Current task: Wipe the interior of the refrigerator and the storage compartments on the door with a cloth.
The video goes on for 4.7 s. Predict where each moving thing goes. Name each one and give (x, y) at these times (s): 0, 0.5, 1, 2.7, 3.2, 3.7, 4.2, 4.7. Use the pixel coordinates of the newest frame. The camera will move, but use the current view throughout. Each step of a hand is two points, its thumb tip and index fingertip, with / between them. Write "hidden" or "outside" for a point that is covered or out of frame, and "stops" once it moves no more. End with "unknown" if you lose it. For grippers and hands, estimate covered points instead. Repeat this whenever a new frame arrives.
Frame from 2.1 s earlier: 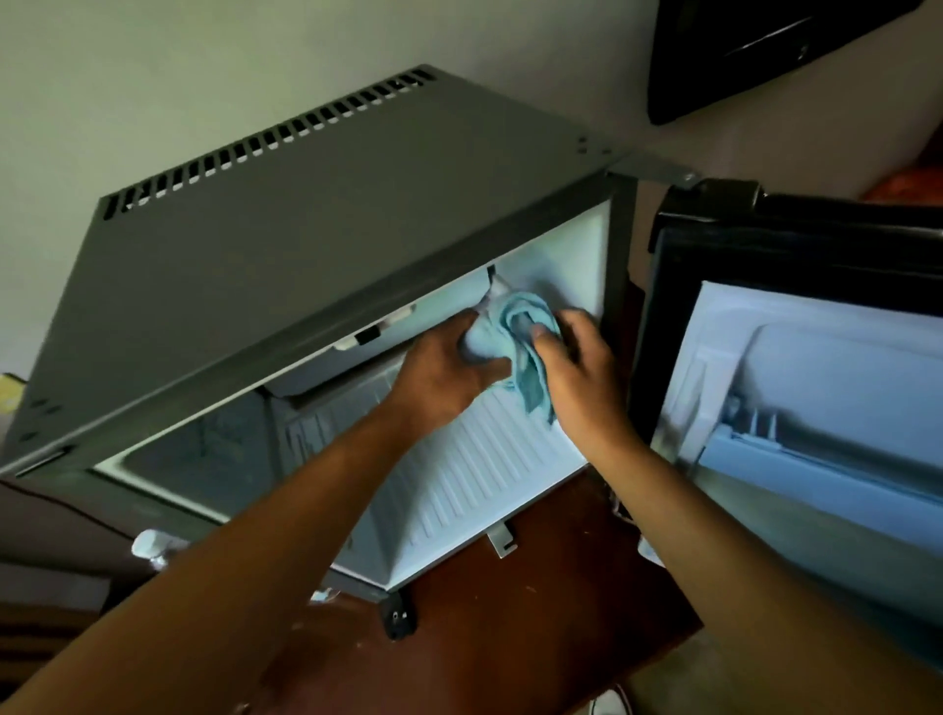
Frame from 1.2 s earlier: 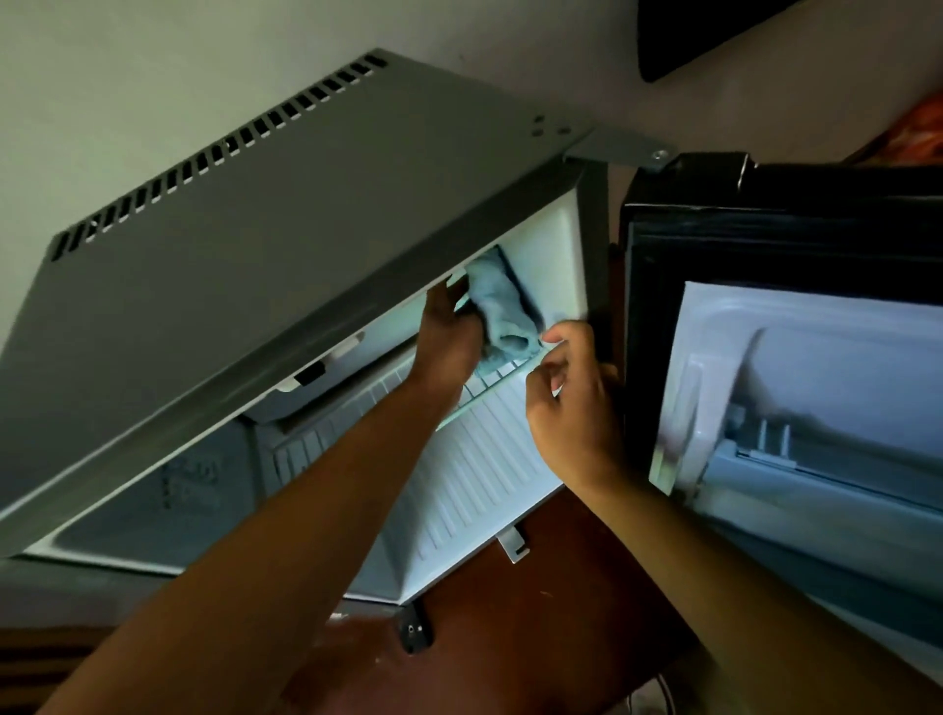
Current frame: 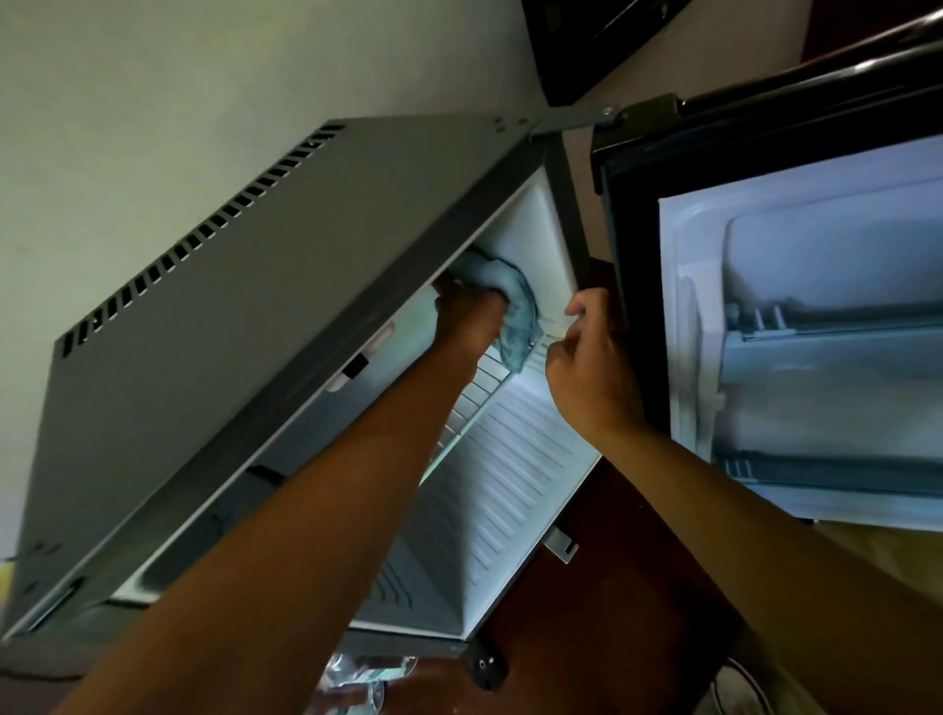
light blue cloth: hidden (529, 298) (529, 299) (502, 289) (515, 284) stops
right hand: (559, 345)/(568, 311) (556, 345)/(559, 319) (563, 351)/(562, 320) (548, 322)/(554, 290) (546, 331)/(545, 295) (561, 342)/(556, 293) (551, 338)/(554, 285) (555, 334)/(559, 285)

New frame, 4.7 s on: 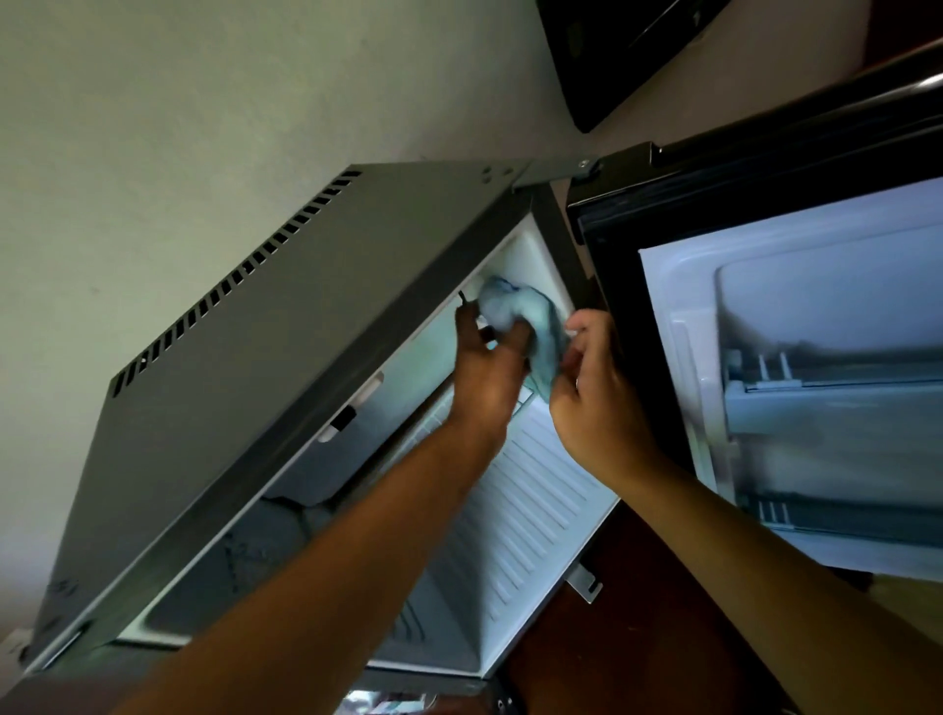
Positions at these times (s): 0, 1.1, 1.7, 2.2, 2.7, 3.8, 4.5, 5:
light blue cloth: (528, 317) (529, 306) (505, 309) (538, 321) (493, 303) (507, 319) (443, 340) (457, 323)
left hand: (524, 327)/(493, 301) (531, 327)/(515, 308) (477, 289)/(459, 278) (540, 336)/(528, 321) (457, 279)/(494, 280) (485, 310)/(472, 299) (414, 337)/(378, 324) (427, 282)/(413, 272)
right hand: (559, 372)/(563, 323) (545, 363)/(551, 323) (553, 368)/(562, 314) (549, 363)/(566, 321) (556, 367)/(563, 329) (558, 384)/(563, 334) (481, 402)/(476, 359) (504, 423)/(507, 415)

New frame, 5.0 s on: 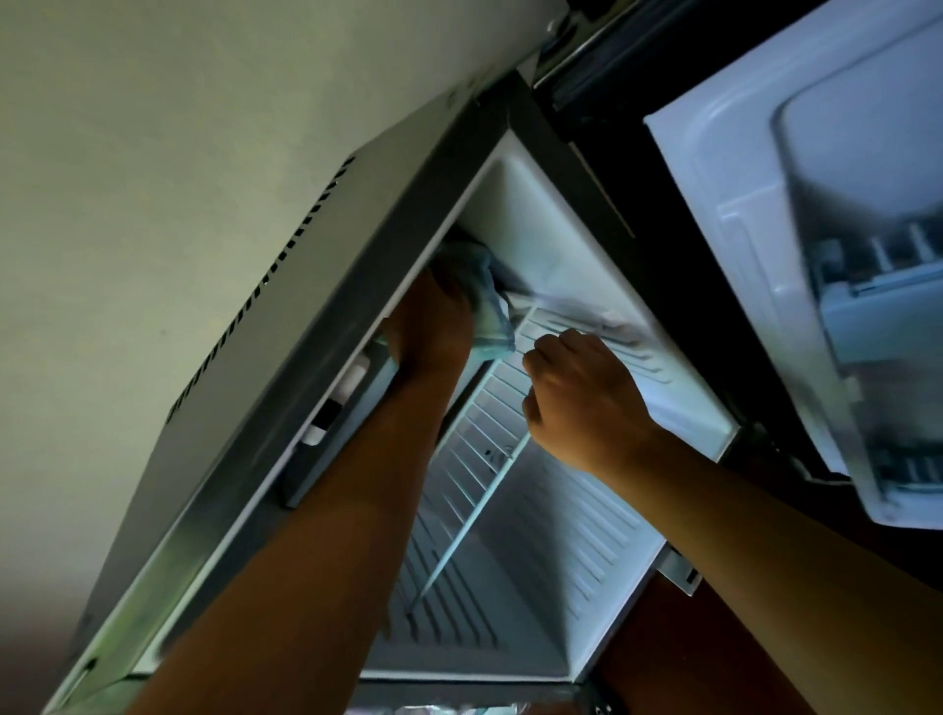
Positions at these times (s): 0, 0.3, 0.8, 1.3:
light blue cloth: (479, 295) (475, 299) (471, 299) (463, 309)
left hand: (434, 255)/(421, 249) (470, 305)/(424, 263) (461, 293)/(400, 274) (449, 308)/(401, 283)

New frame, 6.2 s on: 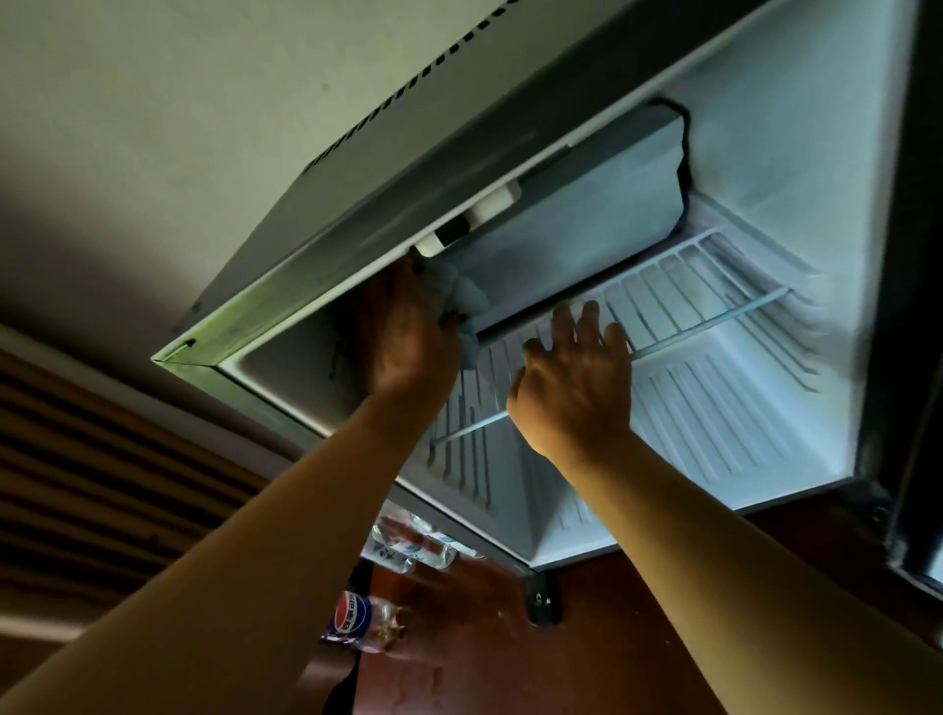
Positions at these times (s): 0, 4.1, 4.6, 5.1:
light blue cloth: (449, 302) (557, 272) (566, 265) (576, 257)
left hand: (445, 305)/(397, 258) (524, 257)/(520, 268) unknown
right hand: (523, 365)/(538, 341) (622, 337)/(659, 294) (625, 336)/(660, 301) (628, 335)/(657, 302)

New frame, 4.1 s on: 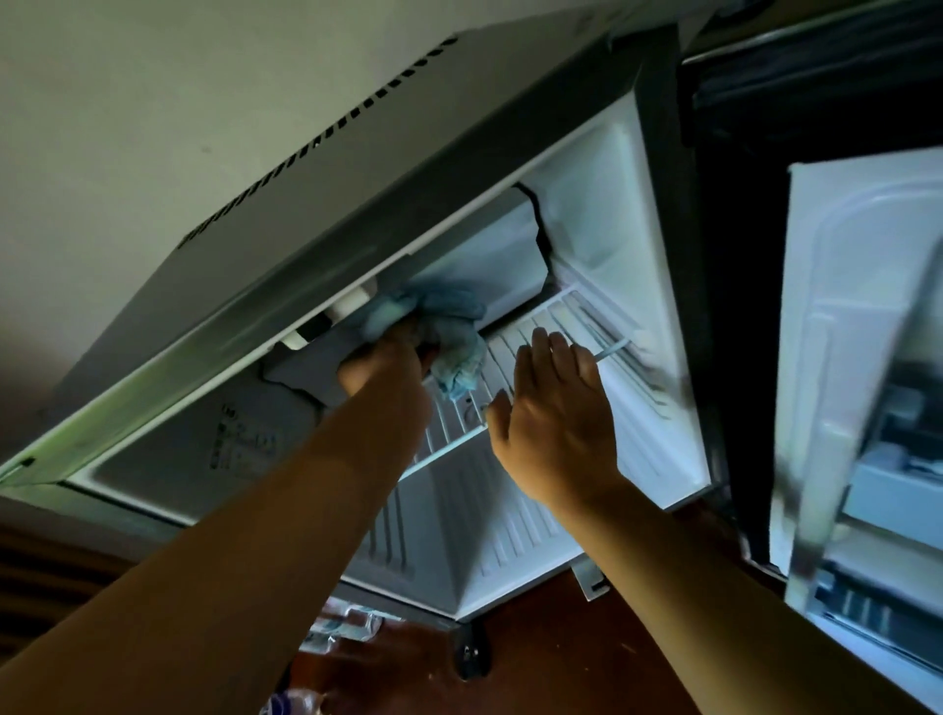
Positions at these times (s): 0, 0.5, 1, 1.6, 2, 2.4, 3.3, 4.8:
light blue cloth: (445, 332) (453, 324) (460, 317) (391, 409) (433, 536) (479, 622) (401, 555) (384, 568)
right hand: (503, 390)/(534, 346) (506, 389)/(536, 352) (508, 388)/(535, 353) (497, 399)/(502, 354) (454, 522)/(434, 484) (493, 573)/(468, 565) (425, 509)/(382, 532) (377, 516)/(394, 490)

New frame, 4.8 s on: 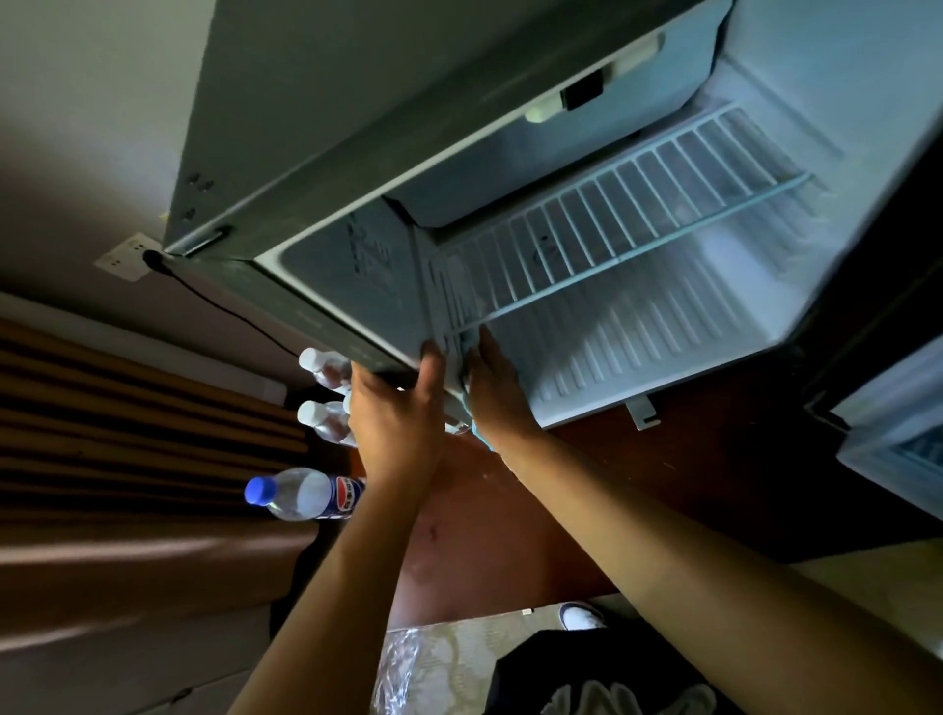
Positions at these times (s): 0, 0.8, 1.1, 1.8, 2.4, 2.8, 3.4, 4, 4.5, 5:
light blue cloth: (470, 391) (494, 379) (463, 376) (478, 364) (477, 363) (480, 367) (490, 369) (483, 367) (473, 347) (493, 374)
left hand: (431, 338)/(406, 352) (434, 347)/(407, 347) (436, 345)/(409, 348) (436, 347)/(419, 356) (435, 347)/(416, 350) (435, 348)/(416, 358) (431, 350)/(411, 361) (432, 349)/(413, 363) (432, 348)/(416, 359) (433, 356)/(417, 370)
right hand: (469, 344)/(474, 322) (503, 344)/(485, 359) (470, 343)/(460, 331) (476, 344)/(469, 335) (488, 333)/(472, 344) (484, 341)/(470, 337) (493, 356)/(479, 364) (478, 346)/(483, 327) (477, 338)/(465, 328) (491, 347)/(475, 349)

